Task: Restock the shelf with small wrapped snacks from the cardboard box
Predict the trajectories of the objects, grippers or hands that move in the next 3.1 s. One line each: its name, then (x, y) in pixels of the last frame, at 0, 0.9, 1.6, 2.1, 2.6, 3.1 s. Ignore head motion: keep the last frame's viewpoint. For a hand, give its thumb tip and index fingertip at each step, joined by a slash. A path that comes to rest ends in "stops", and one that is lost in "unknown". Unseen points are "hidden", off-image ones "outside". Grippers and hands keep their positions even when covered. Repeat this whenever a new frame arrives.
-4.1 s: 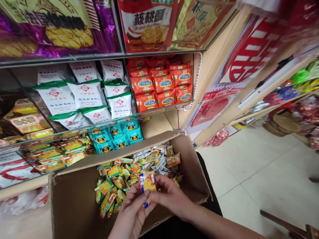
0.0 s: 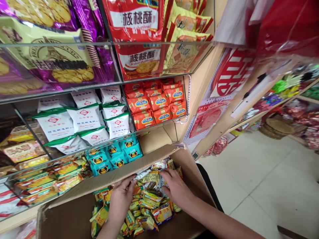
white and yellow snack packet: (142, 175) hidden (134, 192) stops
blue-edged orange cracker packet: hidden (149, 199) (167, 200) (165, 204) hidden hidden
green-edged yellow biscuit packet: hidden hidden hidden (118, 189) (145, 206) (143, 206)
left hand: (135, 179)/(136, 176) (137, 187)/(139, 195) (129, 191)/(129, 185) (121, 191)/(121, 184) (130, 204)/(132, 210) (127, 204)/(130, 206)
right hand: (165, 186)/(159, 176) (156, 202)/(154, 201) (178, 201)/(169, 185) (170, 199)/(165, 194) (154, 189)/(155, 199) (156, 190)/(158, 205)

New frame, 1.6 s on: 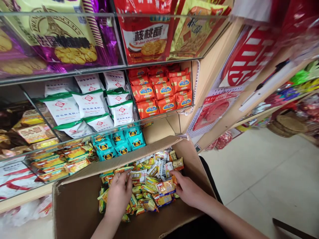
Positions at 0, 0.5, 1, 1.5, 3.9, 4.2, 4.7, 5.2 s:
green-edged yellow biscuit packet: hidden (121, 173) (146, 188) (144, 189) hidden (146, 127) stops
green-edged yellow biscuit packet: hidden hidden hidden hidden hidden hidden (132, 189) (141, 190)
left hand: (131, 176)/(131, 171) (124, 175)/(124, 169) (132, 186)/(134, 191) (130, 186)/(132, 188) (77, 169)/(81, 172) (113, 194)/(126, 183) (128, 191)/(127, 184) (134, 191)/(134, 193)
right hand: (178, 187)/(169, 173) (170, 185)/(165, 180) (155, 174)/(156, 183) (157, 175)/(158, 189) unknown

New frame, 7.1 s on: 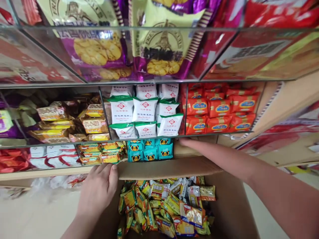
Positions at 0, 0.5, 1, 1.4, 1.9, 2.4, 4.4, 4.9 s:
green-edged yellow biscuit packet: hidden hidden hidden hidden (164, 200) (177, 210) hidden (181, 139)
left hand: (116, 168)/(117, 173) (116, 167)/(118, 174) (116, 172)/(118, 169) (140, 178)/(142, 172) (166, 200)/(165, 192) (170, 200)/(173, 203) (121, 162)/(119, 169) (128, 181)/(131, 174)

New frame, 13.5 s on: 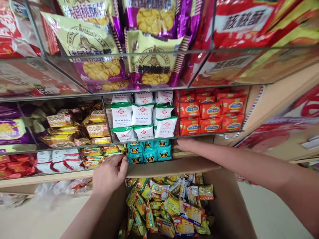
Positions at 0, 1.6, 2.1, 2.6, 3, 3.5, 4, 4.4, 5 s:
green-edged yellow biscuit packet: hidden (179, 206) (176, 213) (191, 174) (180, 149) (176, 148) (178, 144) stops
left hand: (125, 157)/(125, 158) (170, 201)/(166, 200) (160, 200)/(160, 209) (142, 191)/(143, 178) (139, 169)/(134, 175) (138, 167)/(135, 173) (138, 166)/(134, 173) (141, 190)/(147, 182) (160, 211)/(156, 198)
right hand: (175, 147)/(178, 145) (189, 189)/(193, 205) (189, 197)/(186, 209) (200, 178)/(193, 171) (184, 152)/(185, 148) (179, 153)/(179, 150) (182, 154)/(183, 151) (201, 162)/(203, 168) (189, 196)/(186, 189)

